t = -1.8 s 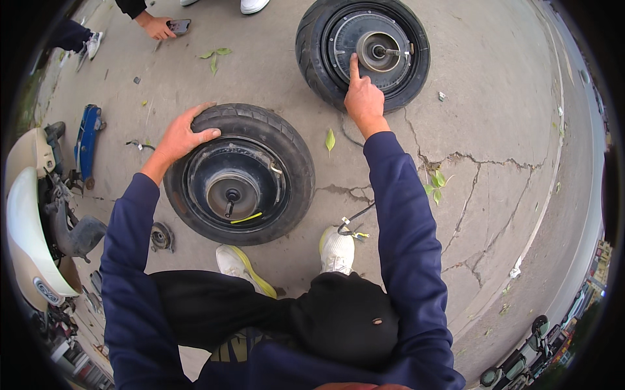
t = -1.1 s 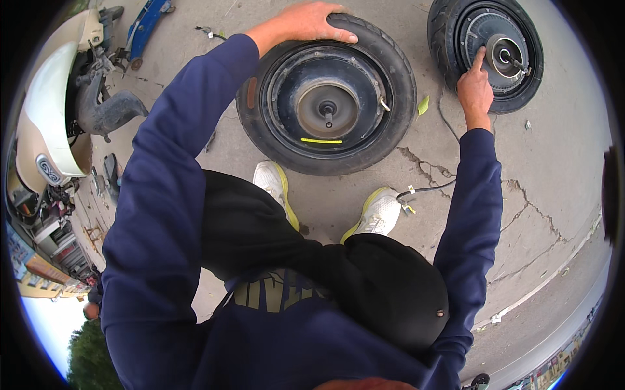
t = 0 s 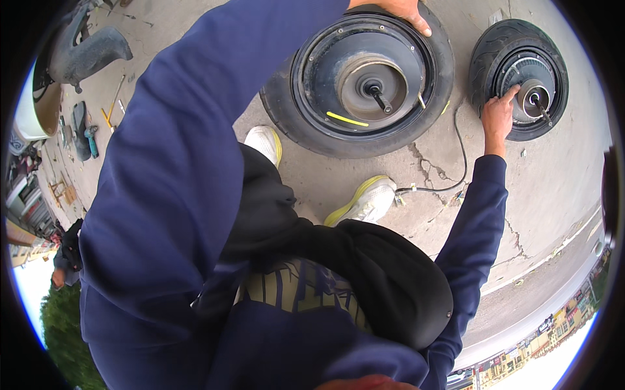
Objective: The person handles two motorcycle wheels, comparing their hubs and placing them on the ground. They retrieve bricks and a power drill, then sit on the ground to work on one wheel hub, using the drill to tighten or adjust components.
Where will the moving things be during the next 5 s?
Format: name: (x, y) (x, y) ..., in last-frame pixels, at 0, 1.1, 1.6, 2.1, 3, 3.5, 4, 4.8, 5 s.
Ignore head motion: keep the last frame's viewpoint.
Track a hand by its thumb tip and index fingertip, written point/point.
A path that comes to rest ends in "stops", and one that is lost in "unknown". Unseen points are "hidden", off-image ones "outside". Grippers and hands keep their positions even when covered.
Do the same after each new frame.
worn hub-motor wheel with yellow stripe: (359, 78) (357, 73) (369, 70) (373, 69) (373, 72) (349, 62) (359, 66) stops
left hand: (426, 31)/(412, 2) (382, 20)/outside (421, 28)/(410, 2) (423, 26)/(411, 4) (422, 29)/(409, 3) (399, 8)/outside (348, 13)/outside (356, 11)/outside (343, 11)/outside
right hand: (495, 97)/(518, 86) (486, 97)/(509, 86) (489, 98)/(508, 89) (528, 95)/(533, 102) (526, 107)/(530, 108) (506, 94)/(523, 98) (504, 99)/(524, 97) (385, 110)/(392, 85) (442, 104)/(436, 87)

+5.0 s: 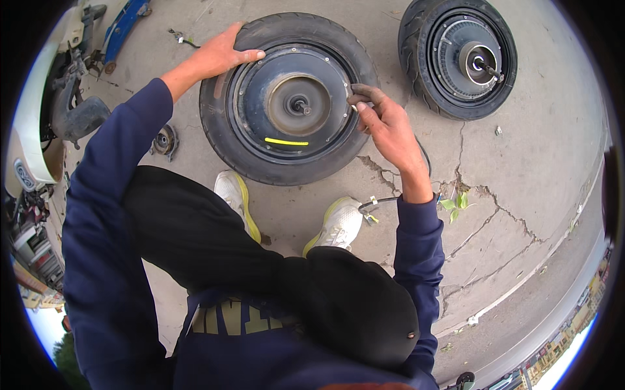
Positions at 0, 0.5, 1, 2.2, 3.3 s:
worn hub-motor wheel with yellow stripe: (291, 99) (289, 100) (290, 100) (290, 99) (276, 106)
left hand: (255, 56)/(243, 28) (262, 55)/(247, 25) (261, 52)/(246, 25) (252, 44)/(241, 12) (307, 135)/(324, 97)
right hand: (358, 107)/(353, 93) (302, 167)/(302, 131) (455, 73)/(472, 52) (286, 184)/(288, 166) (341, 242)/(361, 172)

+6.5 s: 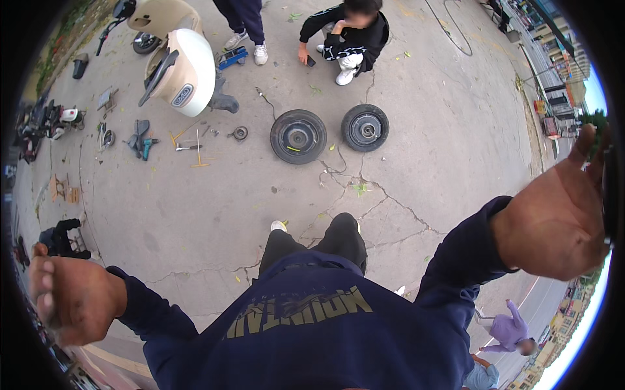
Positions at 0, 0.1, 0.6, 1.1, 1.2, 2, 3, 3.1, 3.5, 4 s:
left hand: (79, 351)/(54, 300) (146, 194)/(157, 187) (304, 223)/(295, 223) (374, 154)/(365, 153) (371, 162)/(362, 164) (456, 73)/(450, 71) (479, 34)/(476, 33) (480, 35)/(477, 35) (480, 31)/(475, 29) (477, 2)/(474, 1)

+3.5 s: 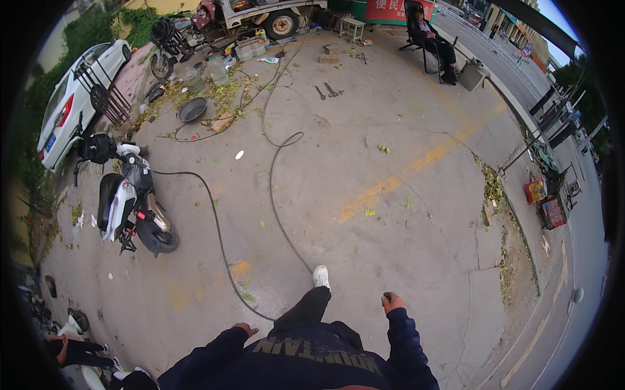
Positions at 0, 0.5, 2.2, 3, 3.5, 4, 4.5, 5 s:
left hand: (259, 328)/(248, 329) (281, 165)/(271, 174) (280, 46)/(277, 49) (289, 20)/(287, 23) (310, 19)/(312, 21) (313, 17)/(315, 20) (327, 13)/(329, 15) (329, 11)/(332, 13)
right hand: (382, 300)/(385, 297) (394, 274)/(393, 279) (319, 21)/(322, 21) outside outside outside outside outside

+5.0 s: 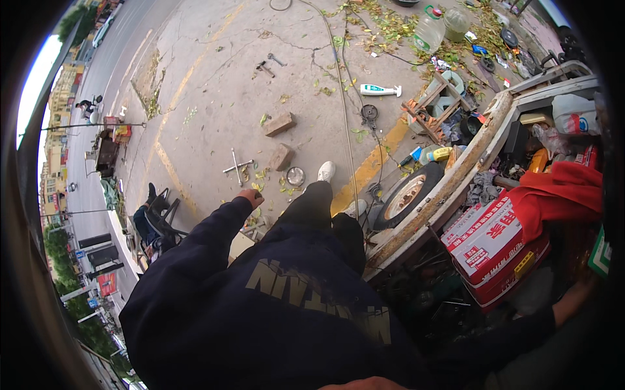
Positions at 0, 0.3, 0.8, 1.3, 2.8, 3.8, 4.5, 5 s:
left hand: (262, 202)/(258, 200) (285, 200)/(284, 202) (275, 159)/(289, 157) (271, 151)/(261, 166) (247, 174)/(246, 175) (276, 179)/(274, 180) (294, 179)/(290, 179) unknown
right hand: (585, 272)/(587, 263) (402, 211)/(397, 213) (275, 168)/(280, 164) (336, 228)/(344, 229) (372, 274)/(379, 279) (374, 265)/(380, 267) (390, 249)/(400, 258) (384, 254)/(396, 260)

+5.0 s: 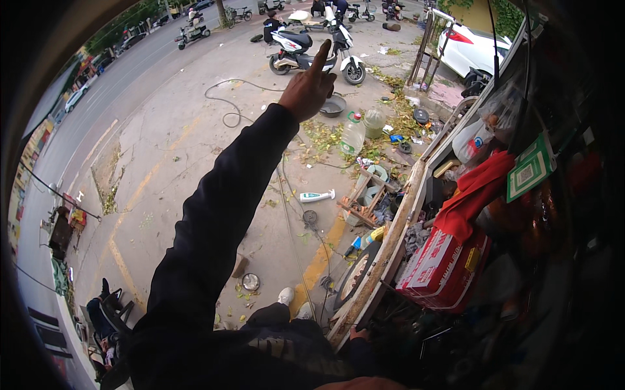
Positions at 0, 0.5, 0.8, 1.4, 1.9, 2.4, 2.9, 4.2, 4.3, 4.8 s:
left hand: (331, 88)/(326, 51) (289, 273)/(288, 273) (220, 303)/(216, 303) (251, 279)/(243, 285) (205, 309)/(205, 312) (204, 324)/(206, 326) (215, 340)/(216, 343) (208, 326)/(210, 327) (203, 320)/(206, 320) (208, 295)/(212, 294)
right hand: (350, 327)/(363, 330) (345, 338)/(360, 335) (350, 332)/(369, 329) (396, 356)/(407, 358) (425, 343)/(436, 334) (412, 354)/(413, 351) (386, 348)/(396, 342) (343, 330)/(352, 322) (331, 325)/(341, 318) (291, 259)/(297, 255)

